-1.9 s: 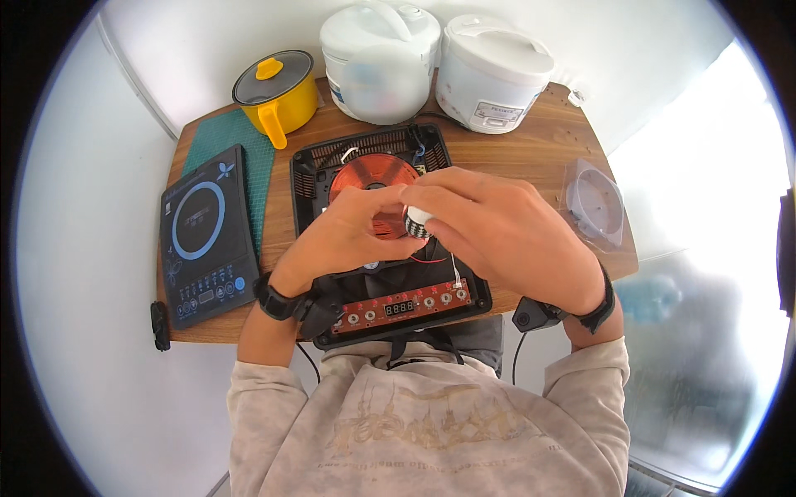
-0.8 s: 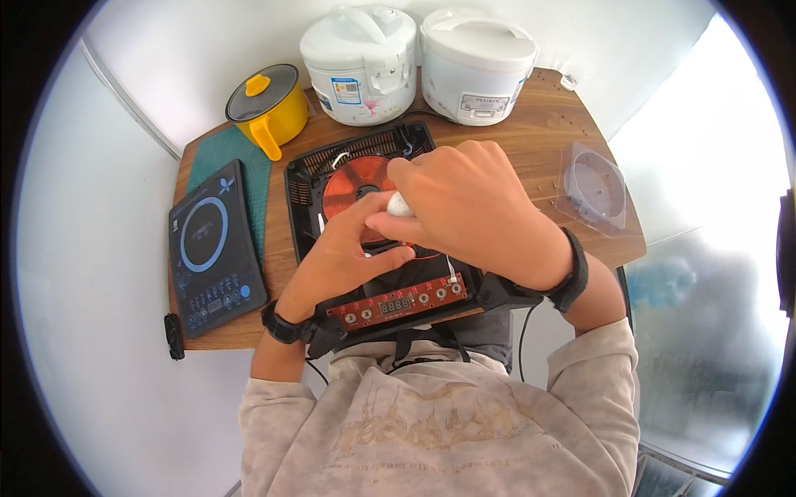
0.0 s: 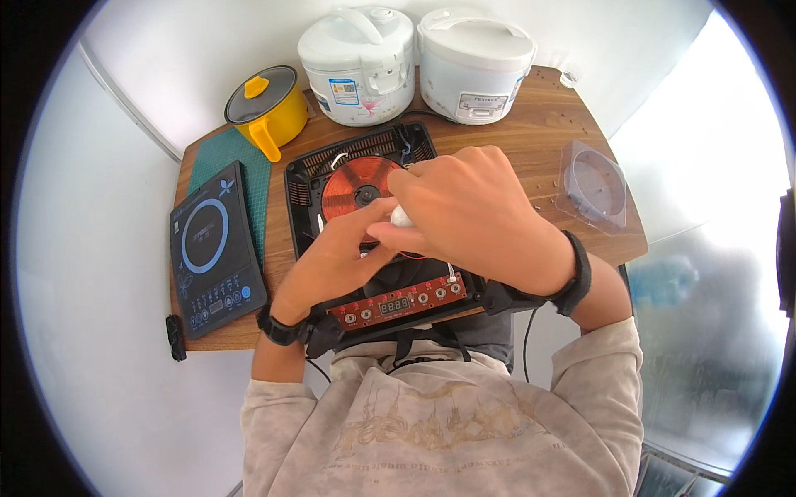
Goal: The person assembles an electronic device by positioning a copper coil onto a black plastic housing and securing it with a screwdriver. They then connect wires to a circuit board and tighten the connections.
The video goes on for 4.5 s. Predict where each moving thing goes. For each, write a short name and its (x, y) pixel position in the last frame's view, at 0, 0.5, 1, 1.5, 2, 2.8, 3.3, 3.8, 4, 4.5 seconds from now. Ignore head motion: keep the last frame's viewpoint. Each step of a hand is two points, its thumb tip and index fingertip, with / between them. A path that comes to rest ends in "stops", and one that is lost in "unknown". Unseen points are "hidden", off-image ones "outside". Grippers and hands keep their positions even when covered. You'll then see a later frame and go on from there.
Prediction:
red and white flag-pattern screwdriver: (400, 217) (392, 222) (409, 215) (394, 229) (396, 209) (400, 218) (396, 215) (408, 213) (427, 227) (420, 224)
left hand: (401, 255)/(411, 221) (393, 238)/(396, 201) (399, 246)/(405, 211) (399, 246)/(400, 213) (354, 270)/(351, 249) (337, 278)/(339, 256) stops
right hand: (384, 229)/(418, 204) (382, 246)/(388, 204) (391, 209)/(428, 217) (412, 237)/(408, 218) (389, 236)/(410, 200) (414, 225)/(400, 194) (407, 220)/(396, 189) (391, 238)/(426, 206) (399, 238)/(451, 222) (407, 243)/(426, 202)

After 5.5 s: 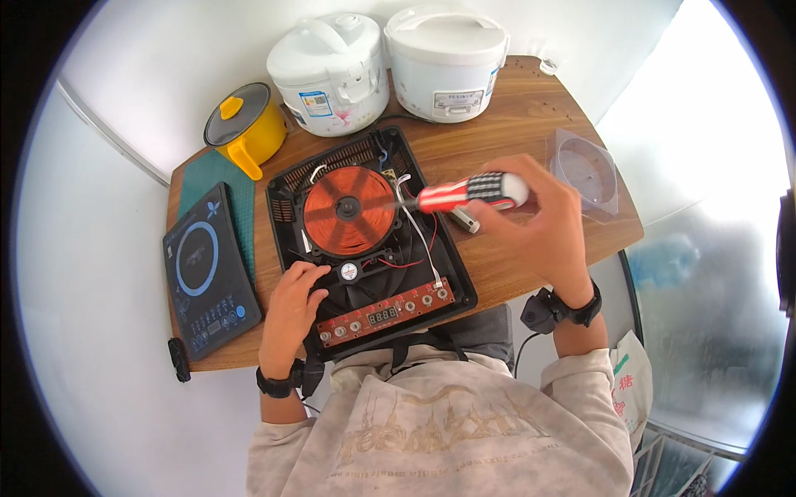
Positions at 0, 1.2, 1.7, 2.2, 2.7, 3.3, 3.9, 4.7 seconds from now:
red and white flag-pattern screwdriver: (458, 195) (479, 204) stops
small metal screw: hidden hidden hidden hidden (553, 245) (486, 265) hidden hidden
left hand: (323, 294)/(325, 269) (322, 296)/(323, 277) (323, 296)/(323, 277) (318, 301)/(319, 278) (314, 300)/(313, 279) (347, 317)/(347, 301) (368, 329)/(366, 308) (380, 335)/(379, 303)
right hand: (469, 206)/(492, 181) (547, 218)/(552, 213) (558, 233)/(561, 228) (568, 232)/(569, 230) (546, 241)/(547, 233) (493, 265)/(493, 257) (541, 223)/(543, 221) (542, 196)/(544, 196)

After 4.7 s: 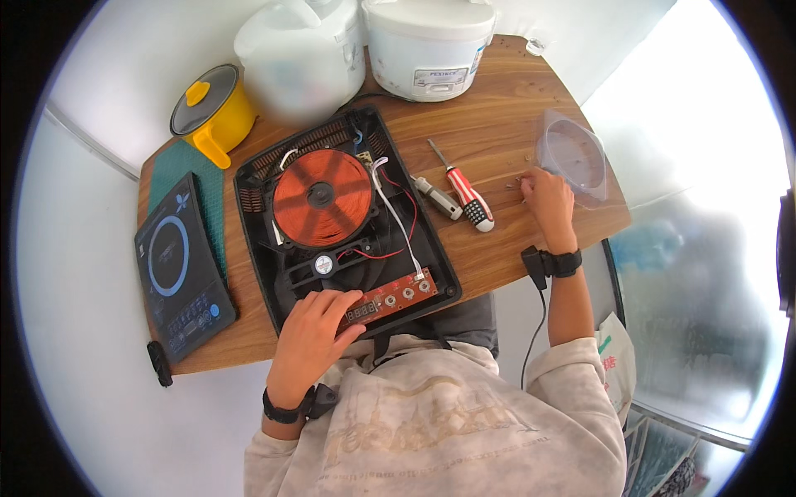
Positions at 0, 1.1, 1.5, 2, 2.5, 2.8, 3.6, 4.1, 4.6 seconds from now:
red control circuit board with display: (367, 309) (357, 298) stops
left hand: (360, 330)/(357, 296) (353, 328)/(349, 279) (319, 317)/(308, 283) (289, 331)/(281, 315) (290, 333)/(281, 319) (287, 326)/(280, 313) (288, 328)/(283, 304) (284, 328)/(279, 304) (369, 309)/(372, 276)
right hand: (527, 179)/(529, 180) (510, 205)/(514, 200) (473, 251)/(474, 244) (438, 284)/(438, 278) (434, 291)/(435, 286) (433, 290)/(434, 285) (429, 284)/(431, 278) (436, 282)/(436, 277) (432, 283)/(429, 277)

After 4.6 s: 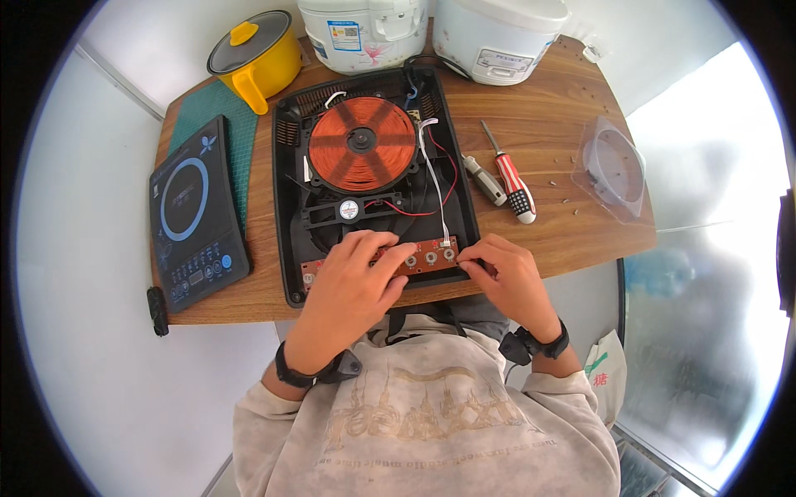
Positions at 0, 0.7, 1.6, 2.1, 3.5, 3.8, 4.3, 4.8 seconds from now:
left hand: (398, 280)/(408, 247) (416, 273)/(430, 241) (417, 275)/(427, 244) (417, 274)/(428, 246) (442, 278)/(453, 244) (450, 284)/(453, 248) (450, 285)/(448, 268) (449, 286)/(448, 268)
right hand: (465, 265)/(464, 258) (461, 262)/(463, 258) (459, 268)/(462, 261) (459, 267)/(459, 260) (463, 265)/(463, 255) (474, 263)/(473, 247) (526, 194)/(527, 182) (492, 201)/(503, 177)

